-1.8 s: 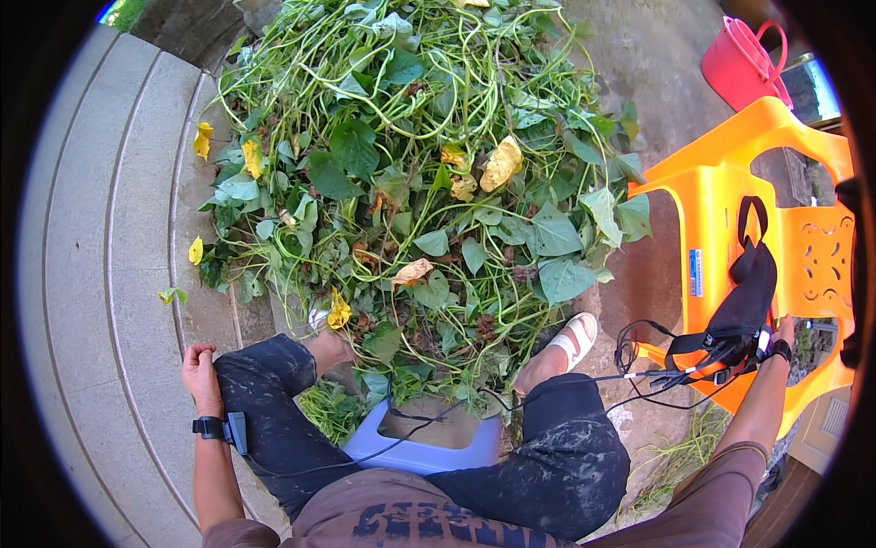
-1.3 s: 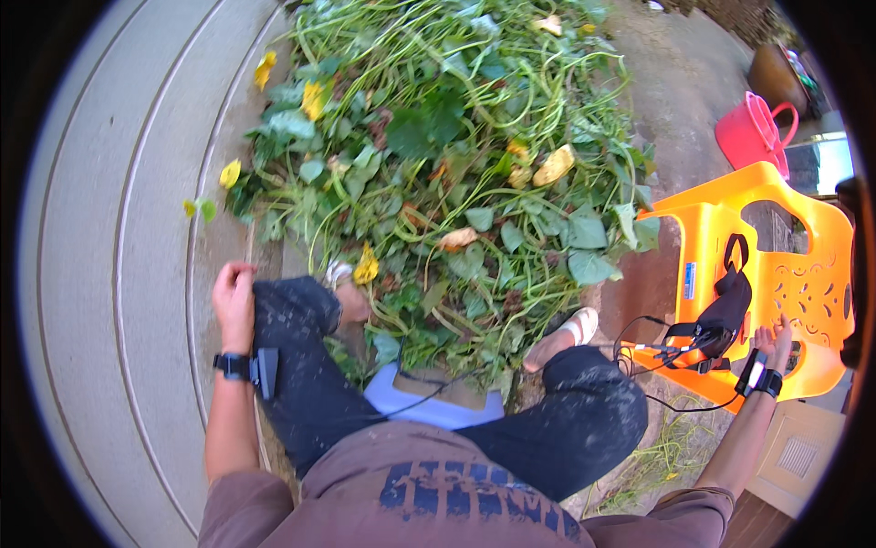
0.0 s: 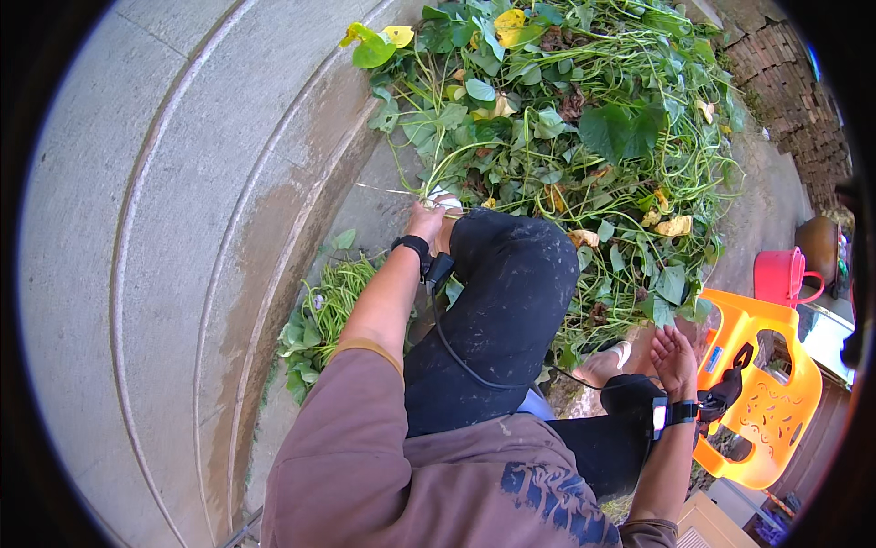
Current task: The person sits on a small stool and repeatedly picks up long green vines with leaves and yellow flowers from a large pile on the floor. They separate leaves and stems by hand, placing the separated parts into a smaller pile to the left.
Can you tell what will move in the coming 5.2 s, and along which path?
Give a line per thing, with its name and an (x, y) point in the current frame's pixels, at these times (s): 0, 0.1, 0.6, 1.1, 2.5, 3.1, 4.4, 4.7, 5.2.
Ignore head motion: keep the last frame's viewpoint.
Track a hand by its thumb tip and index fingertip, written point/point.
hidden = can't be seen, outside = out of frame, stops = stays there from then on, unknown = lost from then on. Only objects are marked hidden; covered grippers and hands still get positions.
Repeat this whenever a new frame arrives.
thin green vine with a few leaves: (438, 171) (437, 167) (477, 125) outside (712, 158) (821, 362) (710, 356) (697, 357) (697, 351)
left hand: (441, 209)/(423, 205) (433, 204)/(408, 197) (469, 147)/(471, 150) outside (639, 169)/(642, 166) (806, 375)/(802, 373) (679, 328)/(676, 320) (655, 367)/(655, 356) (658, 354)/(645, 351)
right hand: (677, 330)/(666, 328) (677, 331)/(666, 330) (673, 330)/(662, 329) (682, 316)/(672, 308) outside (675, 404)/(717, 369) (744, 345)/(740, 335) stops

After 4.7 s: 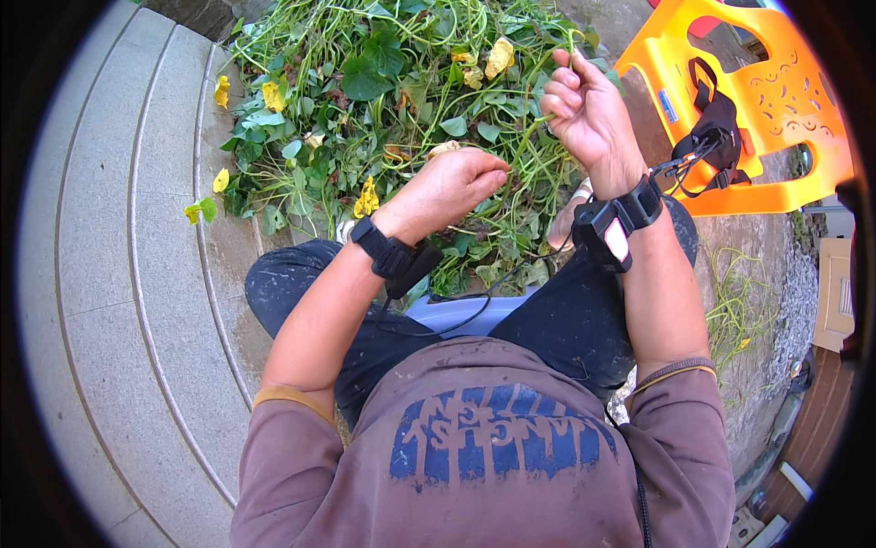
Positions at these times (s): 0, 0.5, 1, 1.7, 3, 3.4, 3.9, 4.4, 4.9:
thin green vine with a few leaves: (542, 123) (540, 120) (589, 102) (580, 115) (572, 116) (568, 128) (566, 123) (562, 137) (566, 135)
left hand: (503, 181)/(504, 172) (500, 168)/(500, 178) (363, 133)/(365, 132) (498, 197)/(491, 192) (377, 155)/(372, 149) (498, 192)/(506, 183) (331, 150)/(305, 132) (521, 220)/(527, 220) (514, 255)/(516, 261)
right hand: (575, 55)/(560, 56) (584, 54)/(566, 54) (655, 45)/(639, 39) (655, 45)/(641, 40) (629, 44)/(610, 39) (630, 48)/(609, 43) (625, 46)/(602, 41) stops

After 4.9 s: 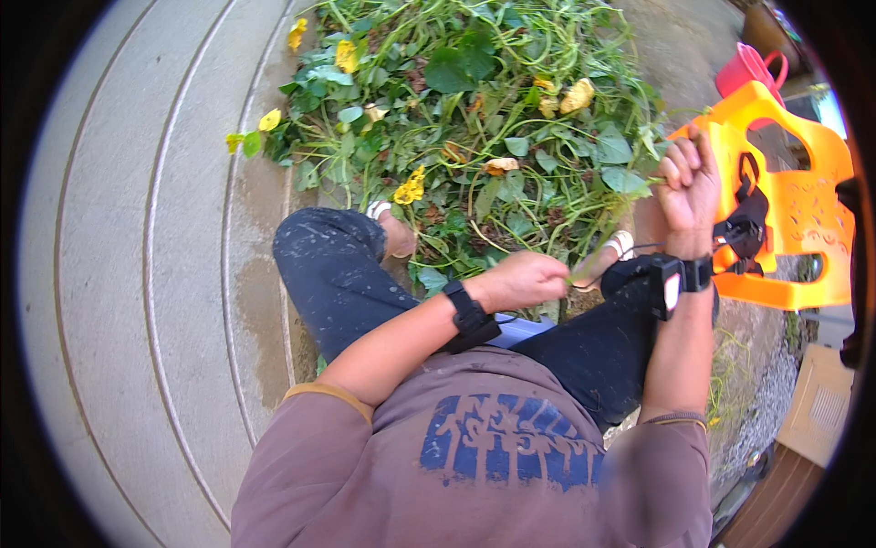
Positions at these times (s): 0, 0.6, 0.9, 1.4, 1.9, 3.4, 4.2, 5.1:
thin green vine with a few leaves: (641, 192) (671, 212) (839, 330) hidden hidden hidden hidden hidden
thick green vine with many leaves: hidden hidden hidden hidden hidden (503, 39) (541, 82) (684, 139)
bunch of green leaf stalks: hidden (503, 188) (428, 202) (414, 208) (475, 205) (484, 145) (441, 87) hidden
brown woody stem piece: hidden hidden hidden hidden hidden (545, 180) (590, 138) (583, 179)
left hand: (558, 282)/(556, 288) (450, 120)/(460, 130) (409, 144)/(415, 145) (427, 160)/(432, 165) (489, 187)/(487, 188) (518, 42)/(519, 48) (487, 11)/(504, 13) (430, 75)/(428, 63)
right hand: (707, 137)/(693, 127) (786, 197)/(760, 172) unknown

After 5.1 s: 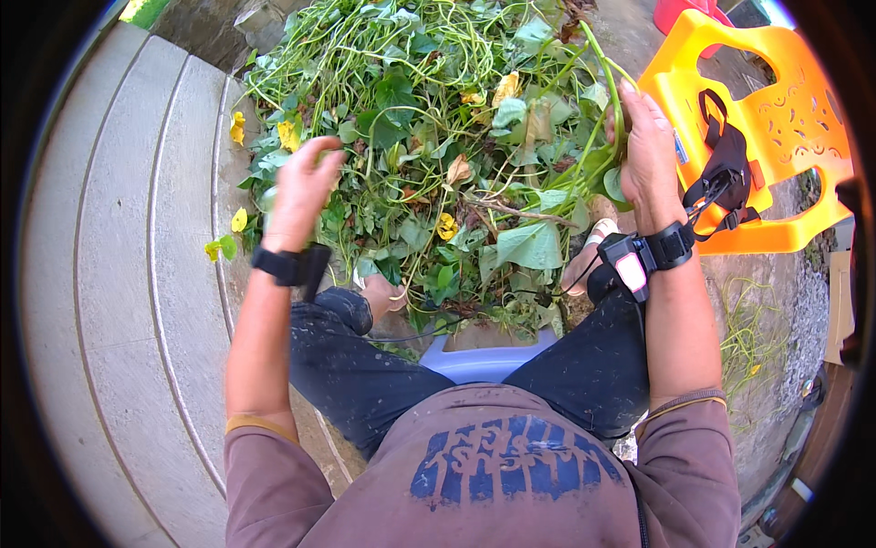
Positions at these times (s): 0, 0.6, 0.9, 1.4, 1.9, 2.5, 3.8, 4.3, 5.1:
thick green vine with many leaves: (612, 123) (669, 151) (661, 141) (639, 143) (630, 141) (573, 131) (566, 123) (571, 128) (540, 143)
bunch of green leaf stalks: hidden hidden (327, 253) (314, 277) (360, 237) (408, 156) (318, 137) (292, 173) hidden
brown woody stem piece: (513, 211) (364, 203) (310, 203) hidden hidden hidden hidden hidden hidden
left hand: (339, 158)/(336, 145) (390, 241)/(385, 239) (305, 177)/(314, 187) (345, 239)/(346, 206) (364, 161)/(373, 155) (454, 69)/(456, 48) (319, 69)/(315, 53) (309, 98)/(318, 68) (171, 164)/(174, 175)
right hand: (625, 86)/(613, 96) (743, 109)/(728, 97) (723, 96)/(705, 73) (667, 85)/(660, 74) (667, 98)/(657, 111) (596, 131)/(591, 130) (620, 133)/(615, 140) (625, 120)/(617, 135) (563, 125)/(559, 133)

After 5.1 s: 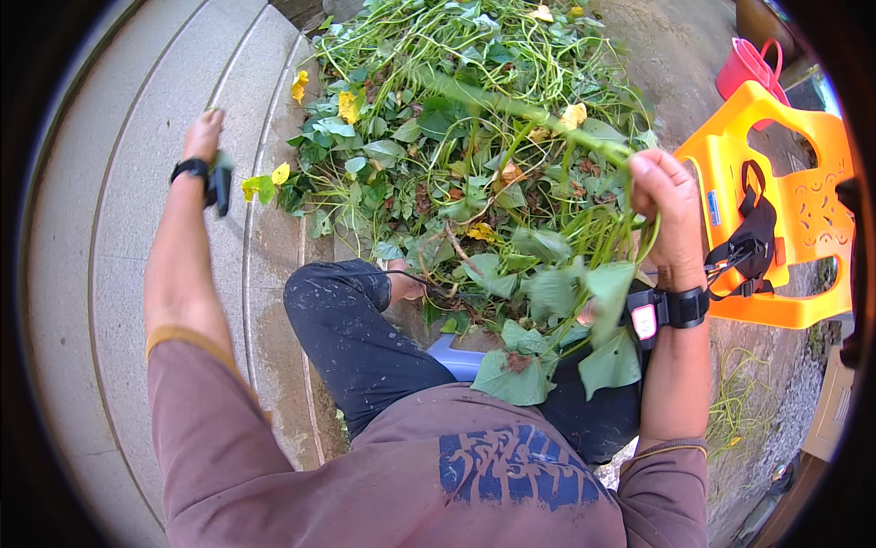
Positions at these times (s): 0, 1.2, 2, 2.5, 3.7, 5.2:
thick green vine with many leaves: (602, 171) (568, 192) (577, 174) (593, 178) (576, 176) (579, 165)
bunch of green leaf stalks: hidden (333, 113) (480, 145) (442, 149) (539, 204) (480, 136)
left hand: (235, 99)/(234, 110) (416, 97)/(394, 105) (521, 149)/(517, 140) (474, 114)/(460, 139) (584, 174)/(579, 180) (494, 99)/(509, 112)
right hand: (626, 161)/(620, 167) (579, 178)/(573, 188) (585, 167)/(578, 172) (605, 153)/(577, 158) (591, 156)/(574, 146) (591, 164)/(580, 179)

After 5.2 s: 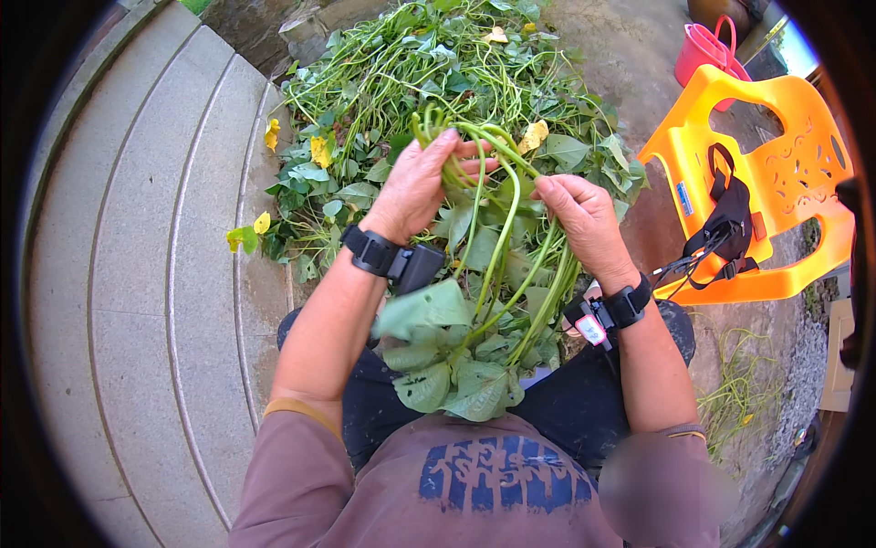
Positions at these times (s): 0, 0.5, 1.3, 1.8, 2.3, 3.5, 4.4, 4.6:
thick green vine with many leaves: (534, 185) (533, 205) (528, 203) (532, 196) (546, 192) (518, 205) stops
bunch of green leaf stalks: (438, 171) (408, 170) (424, 173) (466, 216) (402, 223) (454, 247) (478, 247) (474, 247)
left hand: (446, 134)/(462, 145) (436, 154)/(427, 149) (464, 174)/(460, 170) (492, 166)/(495, 165) (423, 177)/(415, 175) (495, 213)/(481, 195) (521, 216)/(512, 198) (514, 222)/(511, 205)
right hand: (543, 183)/(536, 198) (532, 191)/(524, 214) (525, 194)/(525, 216) (533, 179)/(521, 211) (543, 175)/(532, 205) (529, 204)/(527, 224) (530, 186)/(523, 211) (530, 192)/(527, 222)

